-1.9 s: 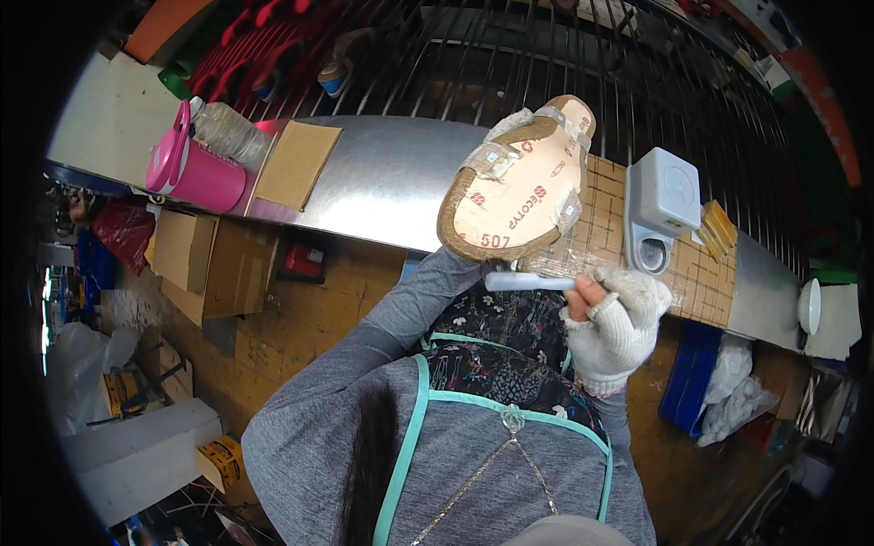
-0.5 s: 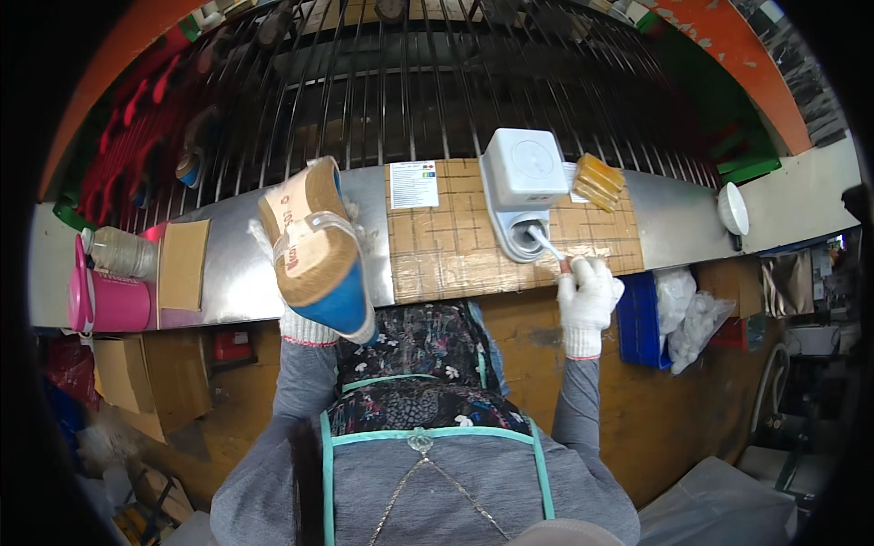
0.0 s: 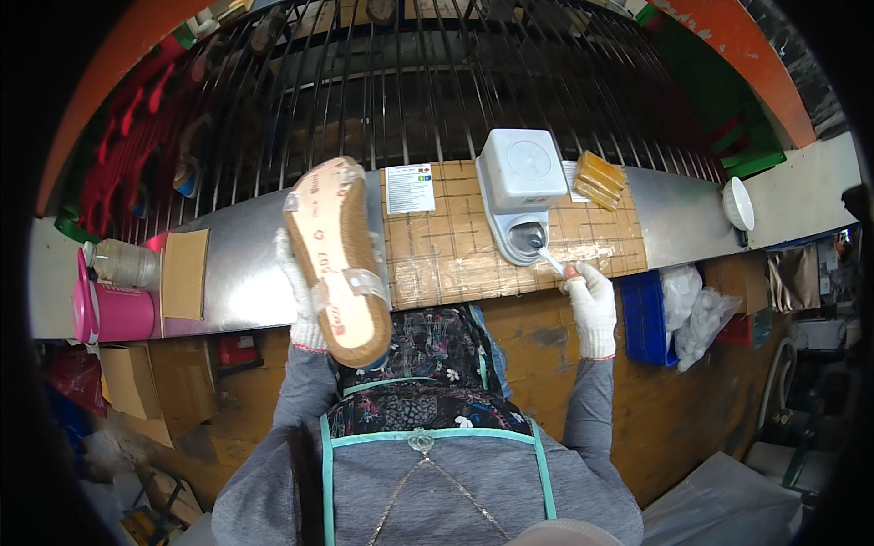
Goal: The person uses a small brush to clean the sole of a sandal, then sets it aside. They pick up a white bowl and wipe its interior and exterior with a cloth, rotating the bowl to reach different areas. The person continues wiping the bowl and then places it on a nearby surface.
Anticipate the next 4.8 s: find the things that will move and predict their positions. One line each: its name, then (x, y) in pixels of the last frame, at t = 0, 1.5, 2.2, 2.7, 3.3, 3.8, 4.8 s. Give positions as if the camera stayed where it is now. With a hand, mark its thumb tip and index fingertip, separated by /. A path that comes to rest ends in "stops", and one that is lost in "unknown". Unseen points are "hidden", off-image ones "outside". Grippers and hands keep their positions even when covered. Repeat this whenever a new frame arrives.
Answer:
cork-soled sandal on a blue last: (337, 259) (387, 273) (396, 274) (401, 258) (379, 234) (369, 244) (328, 241)
small white brush with black bristles: (554, 263) (426, 231) (438, 228) (439, 253) (424, 279) (419, 222) (400, 296)
left hand: (274, 232)/(337, 202) (361, 263)/(374, 224) (369, 246)/(394, 222) (364, 219)/(398, 216) (333, 187)/(373, 181) (313, 200)/(359, 186) (273, 216)/(310, 191)
right hand: (566, 269)/(562, 274) (443, 243)/(449, 228) (456, 242)/(460, 226) (455, 262)/(460, 247) (442, 288)/(445, 276) (439, 243)/(445, 230) (420, 313)/(422, 299)

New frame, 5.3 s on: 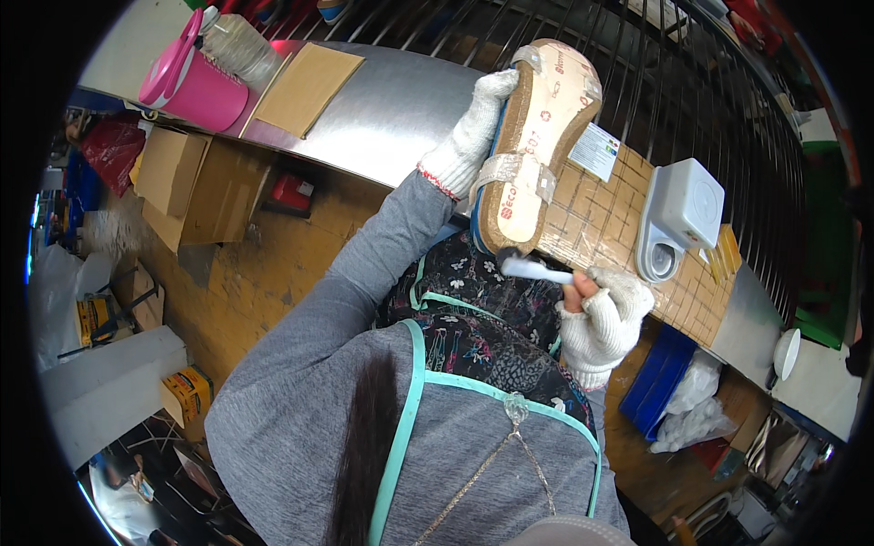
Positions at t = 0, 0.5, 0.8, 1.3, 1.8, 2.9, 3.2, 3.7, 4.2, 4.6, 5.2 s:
cork-soled sandal on a blue last: (533, 147) (552, 159) (557, 168) (562, 188) (557, 188) (540, 168) (543, 175) (541, 182) (541, 183) (516, 175) (466, 68)
small white brush with black bristles: (550, 274) (561, 264) (542, 280) (555, 265) (555, 276) (553, 272) (557, 254) (569, 230) (583, 208) (597, 140) (611, 191)
left hand: (511, 65)/(545, 81) (548, 80)/(574, 101) (553, 93)/(579, 113) (557, 120)/(585, 136) (559, 121)/(584, 139) (535, 98)/(561, 111) (541, 108)/(561, 125) (543, 130)/(554, 137) (532, 128)/(554, 143) (496, 123)/(529, 139) (419, 52)/(488, 66)
right hand: (565, 282)/(578, 271) (569, 273)/(586, 267) (561, 285)/(574, 271) (563, 279)/(575, 269) (565, 280)/(578, 268) (558, 287)/(572, 276) (562, 275)/(574, 262) (574, 254)/(586, 246) (588, 231)/(598, 223) (612, 166)/(620, 171) (618, 202)/(603, 191)

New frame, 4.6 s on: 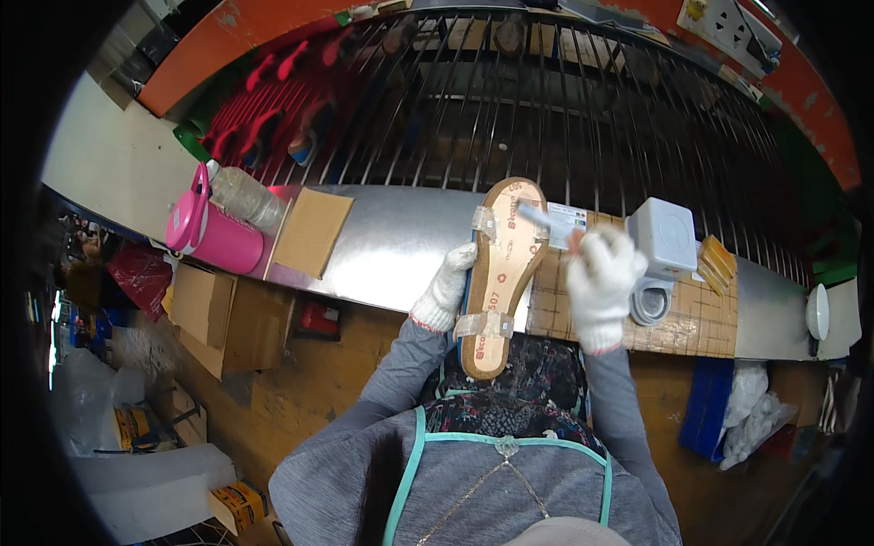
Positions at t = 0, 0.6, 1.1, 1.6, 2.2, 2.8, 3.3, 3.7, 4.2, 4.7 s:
cork-soled sandal on a blue last: (500, 276) (435, 185) (392, 135) (362, 136) (369, 129) stops
small white brush with black bristles: (554, 225) (588, 259) (594, 256) (596, 255) (600, 254) (603, 251) (610, 239) (607, 245) (604, 247) (598, 250)
left hand: (470, 239)/(504, 240) (397, 184)/(456, 180) (370, 139)/(399, 138) (343, 155)/(356, 149) (343, 157)/(366, 157) (495, 156)/(487, 145) (471, 158)/(467, 150) (469, 160)/(465, 149) (467, 159)/(464, 150) (458, 162)/(456, 156)
right hand: (574, 242)/(581, 245) (596, 267)/(581, 261) (598, 268)/(586, 261) (596, 257)/(584, 254) (604, 269)/(590, 262) (609, 264)/(594, 256) (614, 254)/(597, 246) (610, 250)/(598, 248) (608, 253)/(596, 250) (596, 266)/(588, 262)

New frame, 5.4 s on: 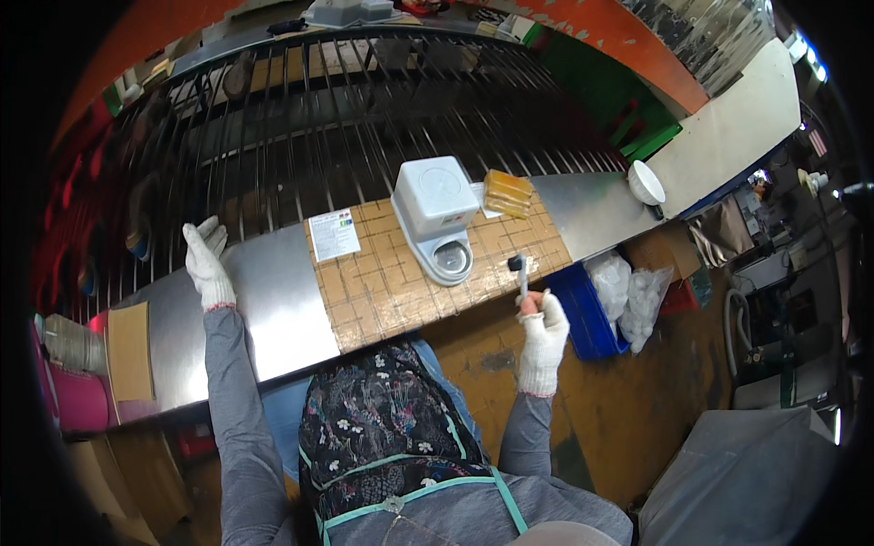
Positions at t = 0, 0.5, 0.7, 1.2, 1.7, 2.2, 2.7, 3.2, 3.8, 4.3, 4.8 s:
small white brush with black bristles: (524, 285) (508, 282) (508, 280) (482, 266) (489, 261) (488, 261) (480, 264) (492, 279) stops
left hand: (184, 227)/(210, 220) (182, 230)/(201, 215) (180, 229)/(198, 215) (181, 229)/(201, 214) (182, 229)/(202, 215) (183, 228)/(202, 215) (184, 227)/(203, 215) (178, 232)/(191, 221) (169, 265)/(166, 261) (174, 270)/(162, 269) (178, 267)/(166, 268)
right hand: (523, 298)/(520, 297) (515, 295)/(517, 293) (517, 295)/(519, 292) (499, 280)/(505, 279) (509, 275)/(513, 273) (509, 276)/(515, 275) (499, 280)/(502, 278) (557, 266)/(560, 266) (609, 213)/(608, 217) (648, 193)/(647, 205) (638, 191)/(651, 198)

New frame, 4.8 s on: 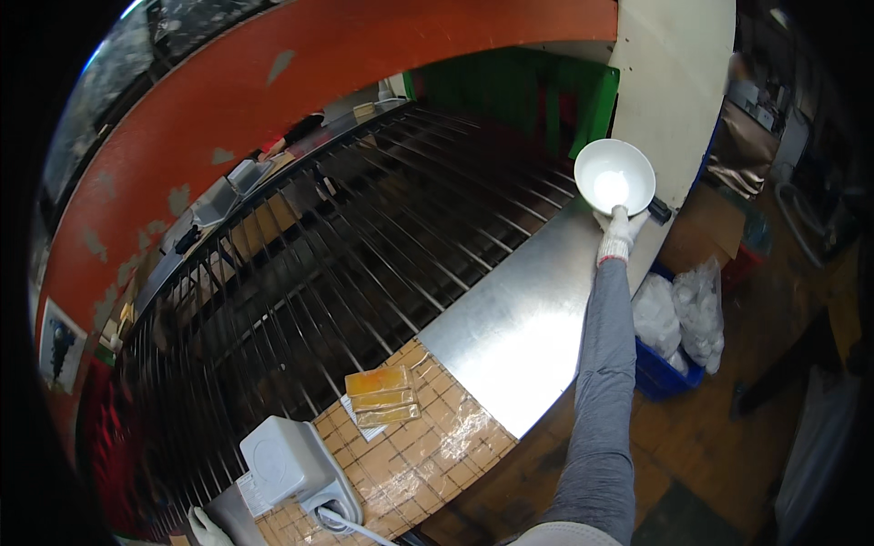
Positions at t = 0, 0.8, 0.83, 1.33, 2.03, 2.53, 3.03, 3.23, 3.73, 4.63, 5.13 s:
white bowl: (615, 177) (554, 309) (556, 319) outside outside stops
left hand: (194, 509)/(190, 507) (203, 497)/(201, 490) (204, 496)/(202, 489) (209, 523)/(214, 499) outside/(219, 524) outside/(220, 527) stops
right hand: (615, 206)/(639, 199) (583, 352)/(578, 308) (585, 369)/(578, 323) outside outside/(256, 516) (266, 530)/(256, 517) (270, 535)/(261, 522) (263, 537)/(260, 526) (269, 537)/(267, 526) outside outside

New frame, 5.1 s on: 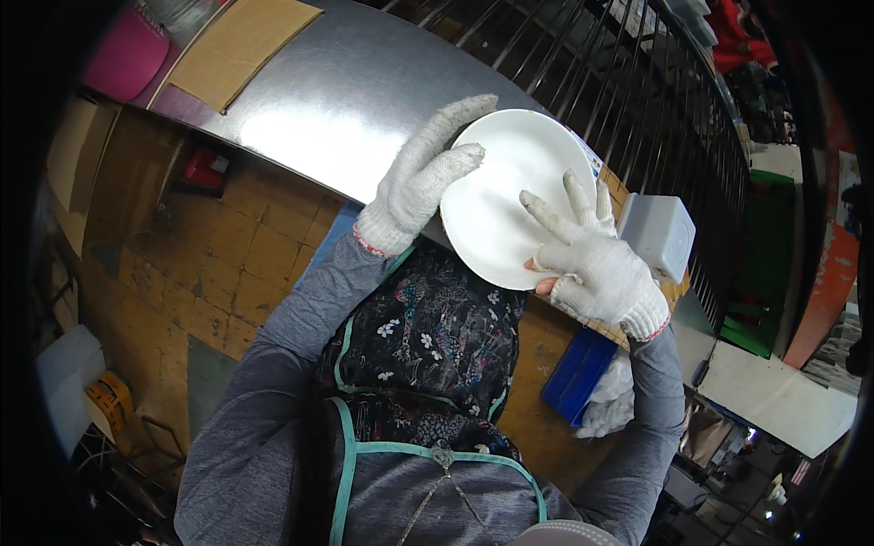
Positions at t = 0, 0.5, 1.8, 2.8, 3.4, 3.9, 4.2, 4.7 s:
white bowl: (519, 199) (521, 202) (508, 191) (522, 207) (527, 217) (530, 227) stops
left hand: (479, 150)/(484, 106) (479, 154)/(485, 107) (462, 136)/(468, 94) (467, 174)/(470, 120) (478, 177)/(480, 119) (485, 179)/(490, 120) stops
right hand: (543, 291)/(536, 257) (549, 291)/(538, 250) (498, 219)/(510, 200) (543, 133)/(551, 129) (547, 133)/(541, 129) (557, 149)/(550, 139) (567, 139)/(562, 134) (551, 151)/(542, 146)

